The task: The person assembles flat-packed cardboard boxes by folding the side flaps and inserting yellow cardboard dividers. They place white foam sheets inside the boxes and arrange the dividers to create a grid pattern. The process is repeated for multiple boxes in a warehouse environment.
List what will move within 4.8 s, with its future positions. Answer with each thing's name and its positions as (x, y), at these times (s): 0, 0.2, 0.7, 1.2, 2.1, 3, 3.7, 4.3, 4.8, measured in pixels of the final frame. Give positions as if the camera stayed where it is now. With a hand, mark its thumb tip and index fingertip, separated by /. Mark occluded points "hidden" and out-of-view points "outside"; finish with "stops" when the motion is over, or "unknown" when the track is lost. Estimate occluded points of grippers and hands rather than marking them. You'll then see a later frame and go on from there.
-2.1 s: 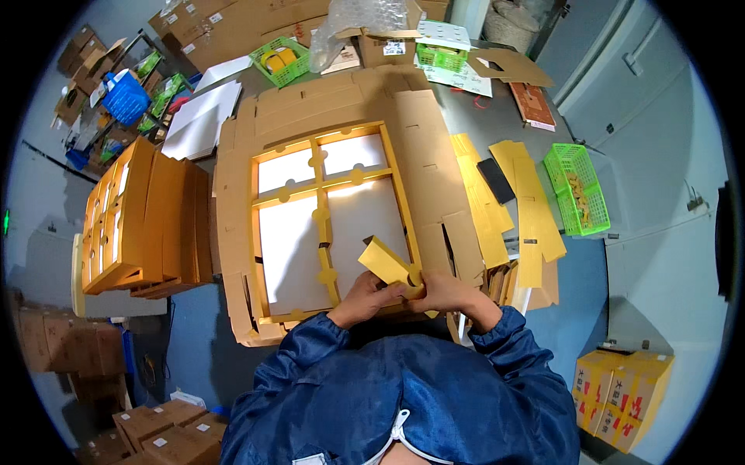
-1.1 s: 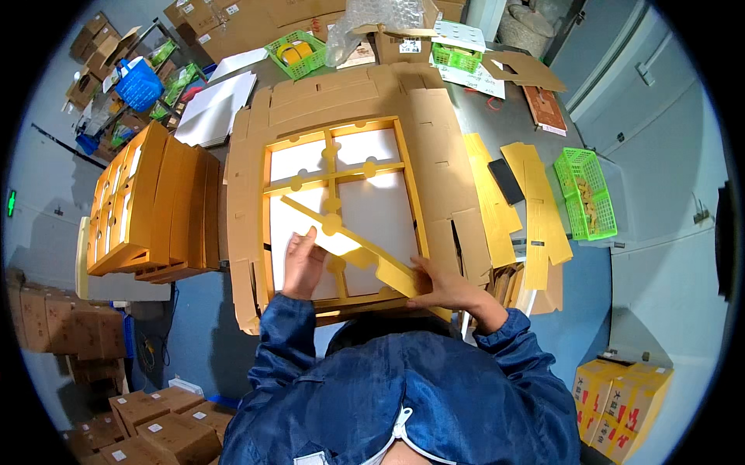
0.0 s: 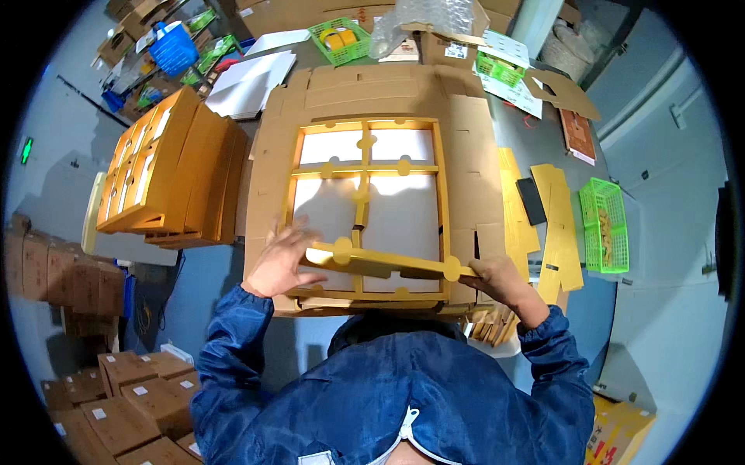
yellow cardboard divider strip: (390, 263) (395, 276) (382, 281) (361, 232) (358, 237) (363, 223) (363, 224) (365, 227) (370, 224)
left hand: (323, 274)/(317, 235) (337, 298)/(325, 286) (347, 307)/(343, 292) (302, 251)/(289, 238) (354, 249)/(353, 231) (370, 238)/(362, 235) (367, 240)/(360, 235) (432, 246)/(430, 228) (426, 238)/(425, 233)
right hand: (461, 281)/(471, 270) (457, 272)/(462, 248) (345, 302)/(350, 290) (326, 232)/(327, 230) (379, 249)/(389, 230) (379, 228)/(393, 224) (385, 231)/(391, 229) (445, 247)/(454, 229) (437, 260)/(445, 256)

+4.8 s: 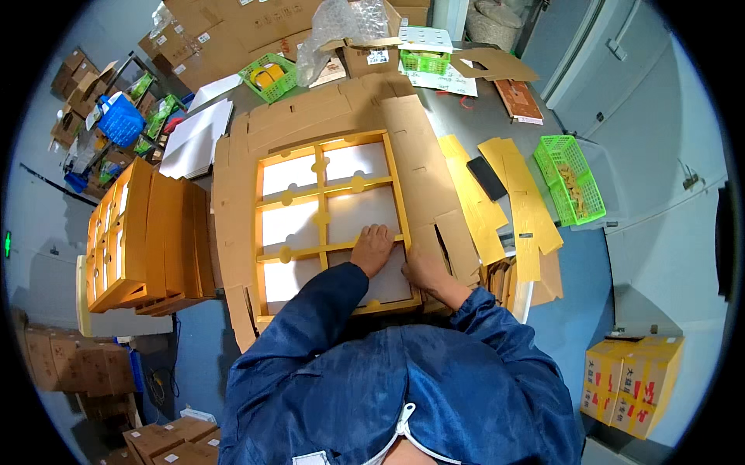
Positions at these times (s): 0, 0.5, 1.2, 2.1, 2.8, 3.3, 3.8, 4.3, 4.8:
yellow cardboard divider strip: (331, 248) (336, 248) (339, 255) (344, 252) (114, 246) (78, 268) (72, 261) stops
yellow box with divider grid: (328, 224) (334, 225) (338, 228) (339, 228) (157, 180) (93, 246) stops
brown and yellow foldable cardboard box: (320, 119) (320, 119) (320, 119) (320, 119) (320, 119) (320, 119) (320, 119) (323, 208) (330, 205)
left hand: (389, 246)/(387, 240) (397, 236)/(396, 225) (318, 282)/(298, 267) (317, 323)/(310, 315) (177, 317)/(182, 294) (101, 271)/(110, 284) (123, 271)/(109, 270) (247, 273)/(229, 281) (236, 273)/(231, 265)
right hand: (406, 263)/(413, 257) (423, 244)/(427, 240) (363, 246)/(359, 233) (439, 247)/(445, 236) (440, 203)/(430, 193) (437, 246)/(437, 235) (449, 210)/(454, 198) (439, 196)/(449, 182) (443, 181)/(446, 162)

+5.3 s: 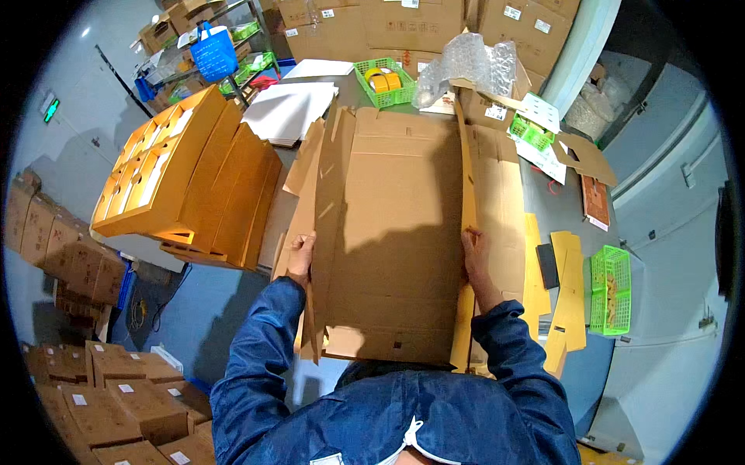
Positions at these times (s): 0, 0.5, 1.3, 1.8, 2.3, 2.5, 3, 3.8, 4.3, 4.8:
brown and yellow foldable cardboard box: (393, 230) (394, 229) (415, 231) stops
left hand: (313, 235)/(314, 240) (343, 249)/(321, 239) (353, 247)/(351, 230) (321, 301)/(347, 287) (341, 308)/(353, 303) (353, 300)/(355, 296) (374, 295)/(368, 288) (407, 307)/(399, 296) (406, 306)/(401, 295) (421, 304)/(412, 291)
right hand: (463, 235)/(471, 229) (443, 239)/(471, 232) (485, 236)/(486, 228) (505, 294)/(491, 275) (482, 308)/(482, 306) (474, 297)/(478, 292) (456, 296)/(464, 288) (449, 298)/(457, 286) (444, 310)/(440, 301) (438, 303)/(438, 298)

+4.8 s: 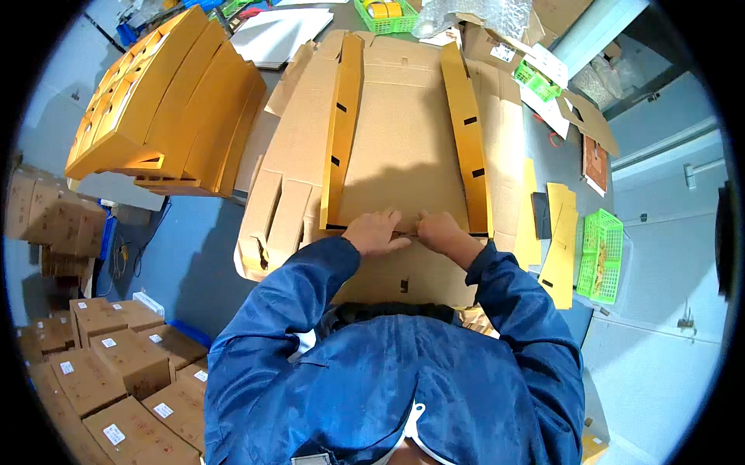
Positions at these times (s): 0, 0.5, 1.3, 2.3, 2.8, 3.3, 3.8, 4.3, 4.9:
brown and yellow foldable cardboard box: (404, 157) (405, 167) (405, 164) (397, 162) (399, 165) (392, 166) (389, 162) (421, 167) (432, 176)
left hand: (405, 235)/(396, 221) (418, 231)/(418, 229) (357, 206)/(354, 202) (344, 259)/(346, 241) (334, 250)/(345, 245) (370, 281)/(376, 266) (298, 223)/(305, 210) (283, 169)/(302, 154) (347, 219)/(348, 217)
right hand: (423, 236)/(423, 230) (439, 301)/(431, 278) (435, 244)/(438, 239) (461, 252)/(456, 241) (464, 256)/(463, 256) (477, 239)/(476, 236) (379, 262)/(363, 239) (462, 247)/(456, 238) (453, 252)/(455, 249)

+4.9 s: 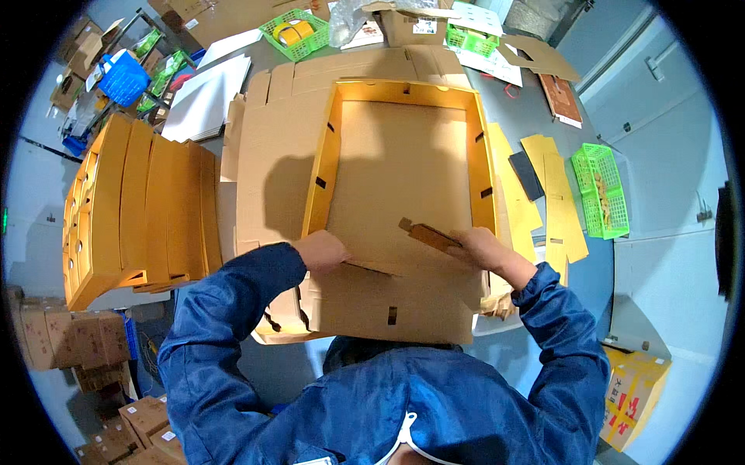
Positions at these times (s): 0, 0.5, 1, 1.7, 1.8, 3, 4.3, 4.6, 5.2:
brown and yellow foldable cardboard box: (400, 186) (398, 183) (397, 180) (397, 181) (398, 181) (378, 172) (402, 182) (405, 177) (445, 192)
left hand: (335, 260)/(336, 256) (355, 246)/(352, 238) (388, 262)/(383, 257) (403, 243)/(412, 230) (404, 244)/(412, 231) (352, 282)/(347, 251) (327, 233)/(296, 215) (308, 228)/(299, 211) (226, 130)/(215, 128)
right hand: (448, 254)/(450, 249) (428, 256)/(433, 248) (421, 256)/(429, 247) (418, 322)/(408, 298) (416, 321)/(407, 298) (475, 243)/(464, 220) (457, 154)/(451, 143) (364, 185)/(360, 162) (367, 202)/(370, 175)

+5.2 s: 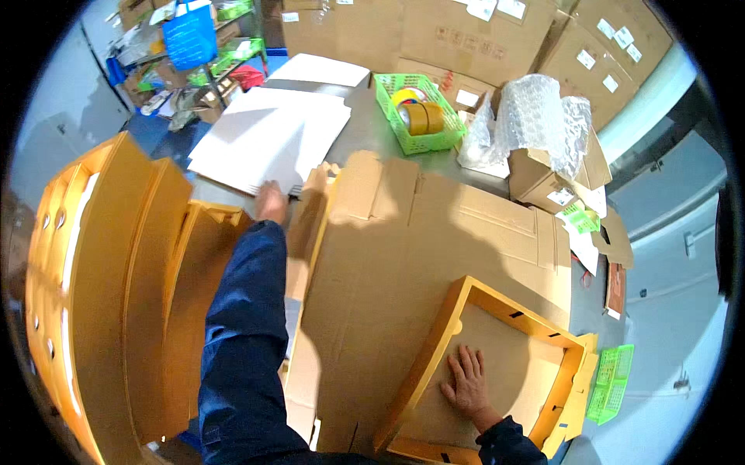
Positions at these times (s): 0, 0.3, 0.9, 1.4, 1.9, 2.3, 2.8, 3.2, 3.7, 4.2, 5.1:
white foam sheet: (271, 137) (274, 137) (357, 150) (470, 387) (443, 381) (483, 404) (538, 427) outside outside (655, 440) (644, 424)
left hand: (286, 193)/(273, 183) (284, 192)/(272, 188) (380, 217)/(389, 204) (454, 447)/(453, 443) (438, 442)/(448, 424) (341, 369)/(282, 338) outside/(423, 418) outside unknown
right hand: (441, 385)/(453, 357) (441, 387)/(451, 362) (447, 377)/(454, 354) (526, 383)/(503, 371) (505, 377)/(499, 369) (551, 414)/(547, 399) (579, 405)/(586, 384) (653, 420)/(683, 398) unknown

